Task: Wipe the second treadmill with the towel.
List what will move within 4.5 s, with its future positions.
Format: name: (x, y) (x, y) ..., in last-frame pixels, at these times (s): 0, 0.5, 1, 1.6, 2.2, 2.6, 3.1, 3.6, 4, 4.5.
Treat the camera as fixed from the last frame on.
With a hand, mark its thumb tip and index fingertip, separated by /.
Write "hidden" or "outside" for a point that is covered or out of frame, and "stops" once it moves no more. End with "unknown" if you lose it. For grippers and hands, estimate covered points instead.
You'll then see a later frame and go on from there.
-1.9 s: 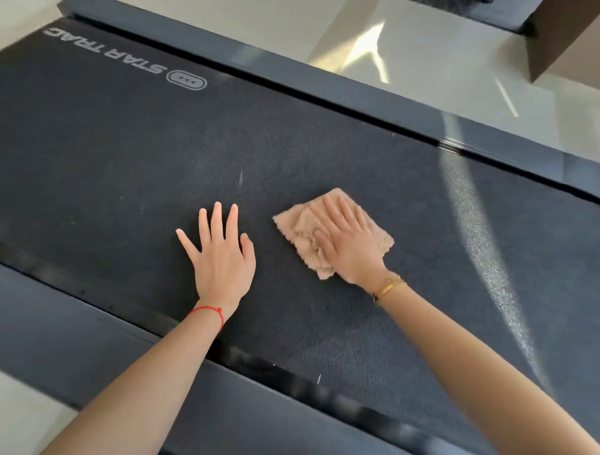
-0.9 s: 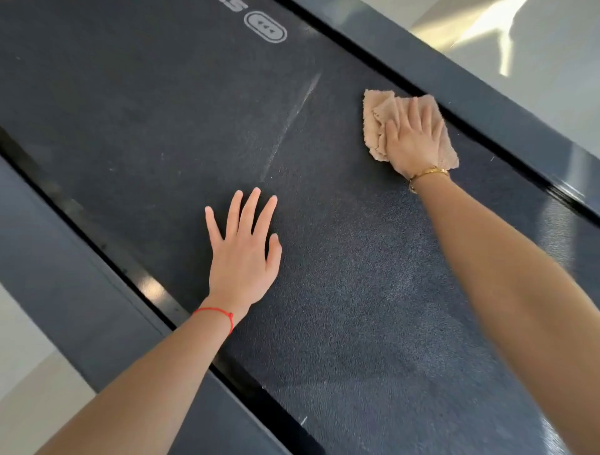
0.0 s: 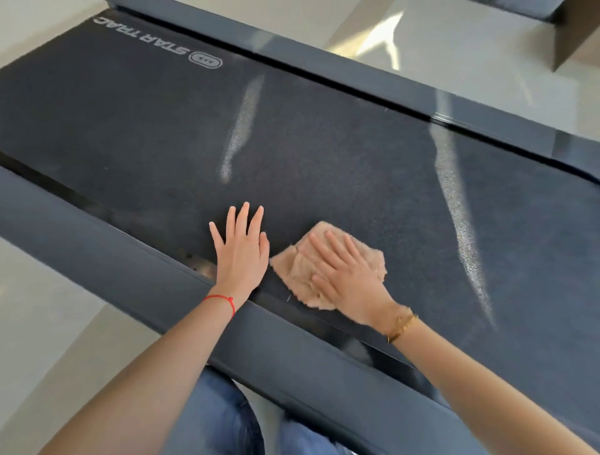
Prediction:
peach towel: (328, 265) (341, 261) (381, 228) (398, 218) (407, 230) (387, 301) (415, 239) (450, 210) (391, 156) (427, 148)
left hand: (260, 234)/(257, 209) (263, 239)/(260, 212) (264, 240)/(261, 212) (264, 240)/(260, 212) (265, 241)/(260, 214) (264, 243)/(261, 215) (268, 240)/(265, 212) (358, 216)/(351, 188) stops
right hand: (317, 274)/(307, 247) (325, 265)/(323, 239) (365, 222)/(370, 201) (381, 212)/(388, 192) (391, 226)/(397, 205) (373, 306)/(369, 273) (398, 236)/(401, 212) (439, 206)/(440, 184) (381, 154)/(380, 136) (413, 144)/(412, 132)

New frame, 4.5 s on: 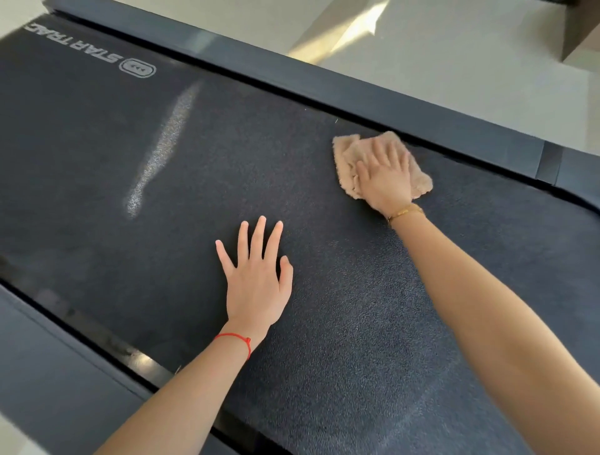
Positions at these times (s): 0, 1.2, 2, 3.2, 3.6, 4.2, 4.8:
peach towel: (381, 167) (359, 437) outside (589, 275) (480, 224) (409, 317) (298, 252)
left hand: (281, 258)/(276, 225) (292, 306)/(294, 269) (358, 356)/(365, 315) (413, 296)/(409, 256) (413, 299)/(407, 257) (294, 285)/(288, 248) (208, 282)/(197, 248)
right hand: (362, 163)/(365, 147) (339, 450)/(333, 393) outside/(488, 422) (576, 262)/(591, 242) (465, 223)/(465, 198) (391, 323)/(385, 286) (282, 250)/(279, 220)

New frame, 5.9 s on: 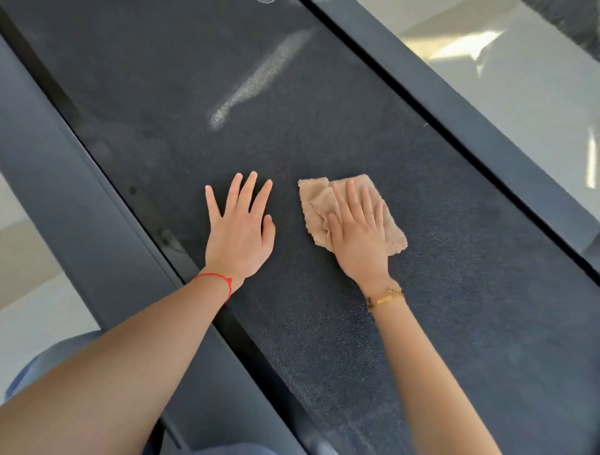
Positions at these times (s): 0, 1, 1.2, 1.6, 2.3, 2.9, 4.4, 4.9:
peach towel: (351, 215) (332, 172) (290, 176) (184, 167) (165, 83) (148, 90) (193, 50) (136, 16)
left hand: (264, 215)/(262, 182) (243, 207)/(241, 176) (187, 169)/(185, 137) (88, 113)/(89, 84) (58, 78)/(54, 50) (55, 75)/(46, 48) (86, 59)/(73, 31) (85, 56)/(75, 33)
right hand: (334, 215)/(338, 188) (316, 164)/(325, 140) (273, 168)/(280, 141) (165, 158)/(172, 129) (144, 72)/(154, 50) (130, 85)/(131, 60) (180, 50)/(180, 27) (117, 13)/outside

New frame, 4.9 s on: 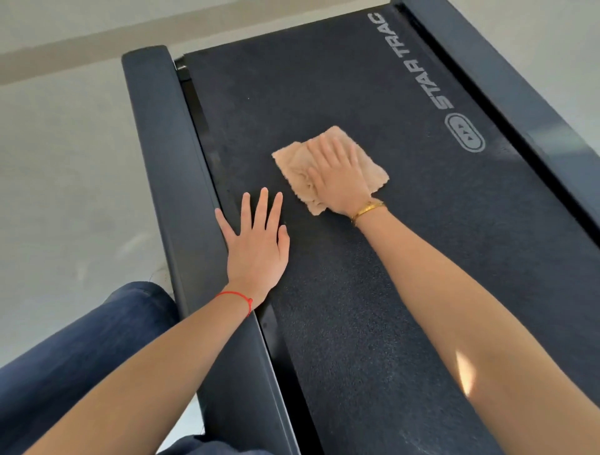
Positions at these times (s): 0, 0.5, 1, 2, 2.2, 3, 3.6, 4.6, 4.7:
peach towel: (329, 170) (396, 203) (423, 265) (378, 175) (324, 192) (385, 285) (360, 255) (385, 211) (398, 191)
left hand: (280, 226)/(274, 195) (281, 227)/(276, 196) (276, 237)/(274, 207) (279, 238)/(276, 210) (279, 239)/(277, 210) (278, 240)/(276, 212) (278, 240)/(276, 212) (282, 226)/(278, 194) (285, 222)/(278, 190)
right hand: (314, 169)/(316, 142) (381, 203)/(389, 176) (411, 258)/(422, 227) (360, 168)/(373, 145) (307, 193)/(309, 165) (370, 293)/(369, 257) (344, 251)/(350, 221) (373, 205)/(379, 180) (386, 183)/(396, 160)

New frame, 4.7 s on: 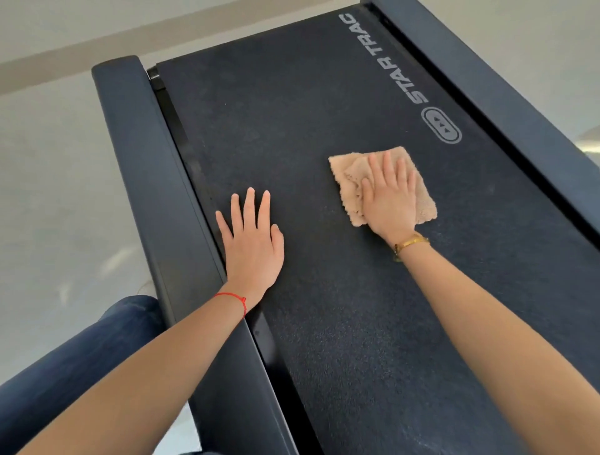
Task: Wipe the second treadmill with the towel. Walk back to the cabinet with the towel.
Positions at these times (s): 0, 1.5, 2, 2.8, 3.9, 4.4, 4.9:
peach towel: (382, 187) (400, 284) (388, 263) (367, 319) (235, 236) (111, 157) outside
left hand: (271, 226)/(261, 193) (279, 251)/(278, 218) (276, 265)/(278, 230) (267, 300)/(275, 262) (99, 196)/(113, 180) outside outside
right hand: (368, 180)/(377, 156) (387, 288)/(390, 253) (371, 257)/(374, 225) (343, 319)/(351, 280) (241, 219)/(250, 215) (109, 138)/(126, 117) outside

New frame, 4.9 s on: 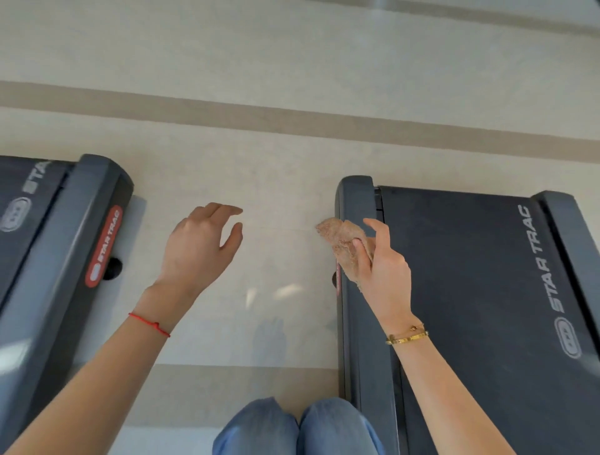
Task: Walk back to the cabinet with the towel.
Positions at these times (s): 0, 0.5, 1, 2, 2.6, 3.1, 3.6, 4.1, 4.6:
peach towel: (348, 247) (343, 199) hidden hidden outside outside outside outside outside
left hand: (235, 225)/(237, 211) outside unknown
right hand: (357, 240)/(368, 221) (378, 169)/(386, 165) unknown

